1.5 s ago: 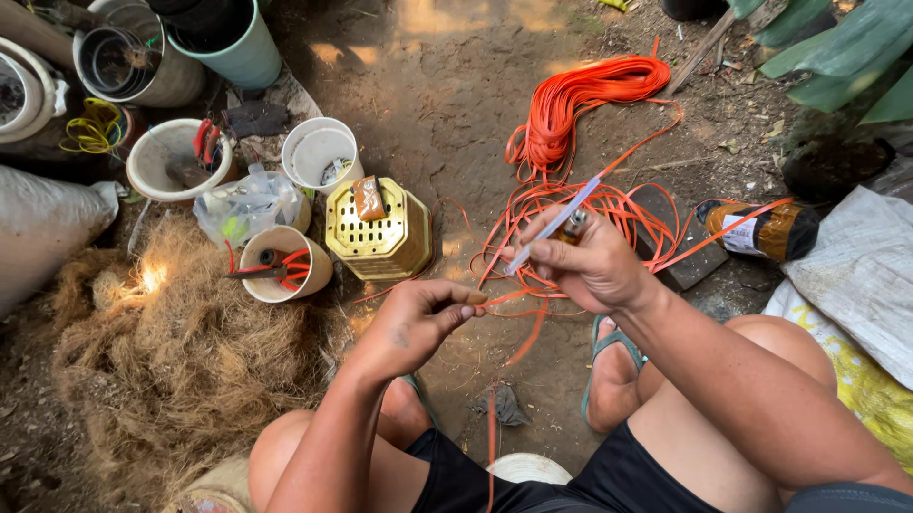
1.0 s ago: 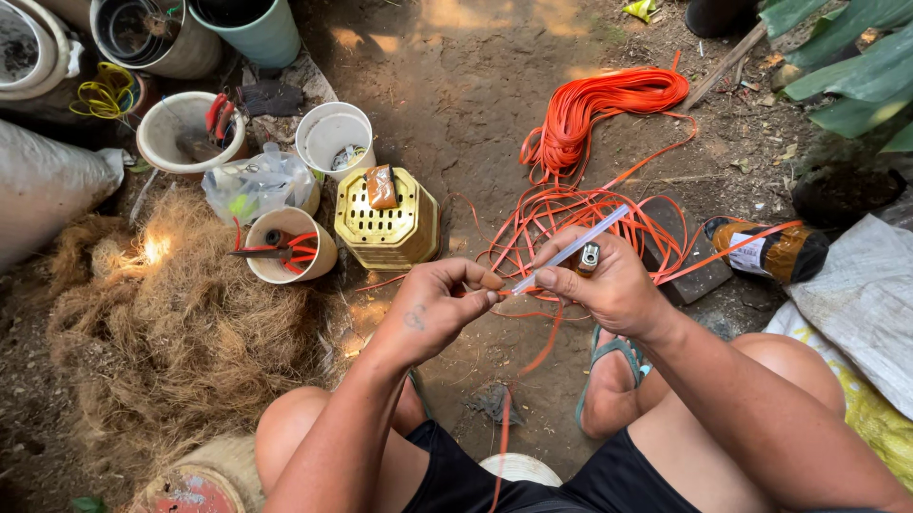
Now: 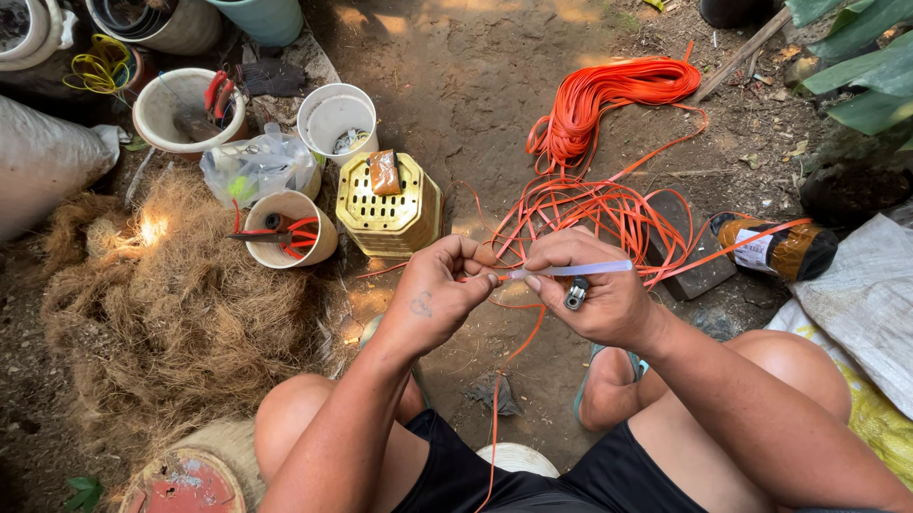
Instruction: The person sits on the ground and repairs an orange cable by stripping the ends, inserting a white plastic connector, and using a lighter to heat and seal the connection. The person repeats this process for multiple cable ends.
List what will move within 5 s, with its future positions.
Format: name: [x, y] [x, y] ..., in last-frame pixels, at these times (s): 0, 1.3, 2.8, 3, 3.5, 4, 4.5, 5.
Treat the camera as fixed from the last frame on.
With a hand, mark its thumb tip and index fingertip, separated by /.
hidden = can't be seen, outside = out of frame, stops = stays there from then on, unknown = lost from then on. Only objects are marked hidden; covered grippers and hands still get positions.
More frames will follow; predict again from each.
translucent white plastic stick: [573, 269] [566, 298] [579, 248] [622, 215] [580, 237] [607, 216] [620, 204] [558, 237]
amber lighter with metal top: [576, 294] [565, 316] [597, 258] [655, 214] [602, 232] [628, 221] [640, 213] [582, 241]
cut length of flat orange cable: [511, 359] [481, 362] [520, 364] [444, 370] [491, 357] [560, 367] [554, 359] [516, 370]
left hand: [494, 278]/[495, 263] [492, 276]/[490, 258] [485, 276]/[486, 255] [487, 278]/[489, 256] [487, 281]/[509, 258] [473, 272]/[478, 249] [486, 277]/[475, 273] [466, 292]/[455, 300]
right hand: [531, 281]/[535, 267] [531, 289]/[521, 284] [557, 281]/[548, 267] [619, 244]/[602, 228] [588, 245]/[576, 257] [611, 224]/[590, 228] [613, 213]/[600, 210] [552, 249]/[540, 250]

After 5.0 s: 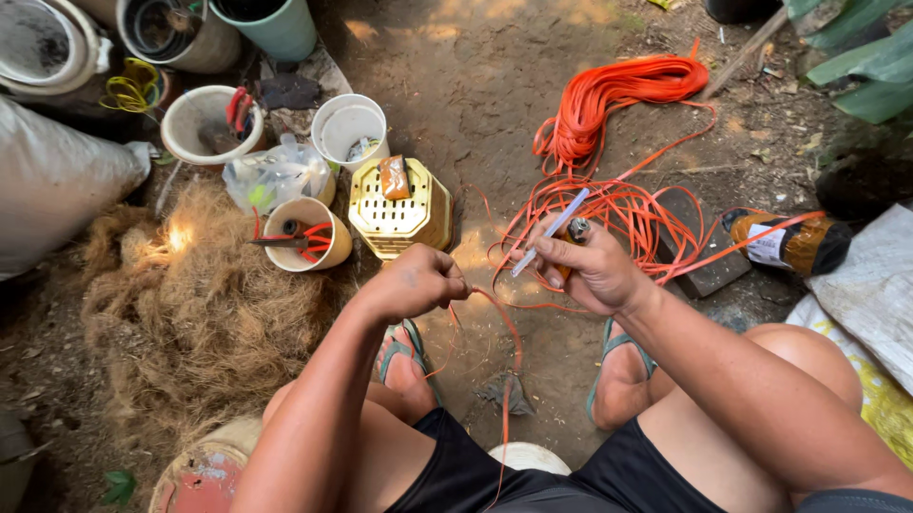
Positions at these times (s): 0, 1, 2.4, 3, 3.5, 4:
translucent white plastic stick: [551, 232] [560, 239] [544, 253] [536, 280] [534, 301] [522, 306]
amber lighter with metal top: [573, 235] [584, 247] [555, 265] [538, 293] [532, 312] [521, 312]
cut length of flat orange cable: [516, 363] [513, 345] [532, 359] [533, 365] stops
right hand: [545, 244]/[535, 245] [544, 254]/[535, 252] [516, 270]/[517, 265] [509, 283]/[507, 268] [517, 295]/[500, 279] [517, 291]/[497, 273]

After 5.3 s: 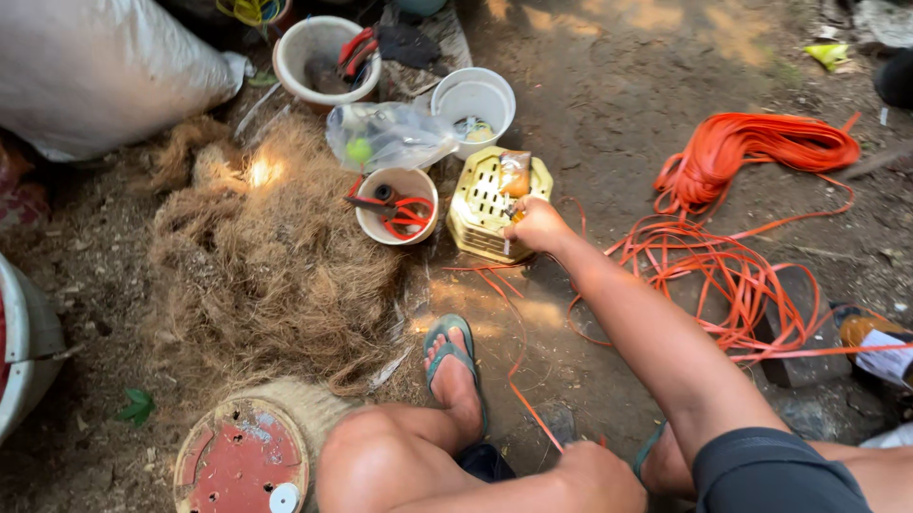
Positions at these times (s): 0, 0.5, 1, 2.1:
amber lighter with metal top: [515, 214] [497, 196] [512, 207] [617, 273]
cut length of flat orange cable: [534, 415] [553, 403] [536, 385] [662, 461]
left hand: [617, 496]/[607, 497] [647, 473]/[633, 470] [624, 461]/[615, 456] [677, 449]/[727, 466]
right hand: [502, 234]/[517, 208] [491, 212]/[508, 196] [515, 218]/[524, 199] [699, 373]/[662, 371]

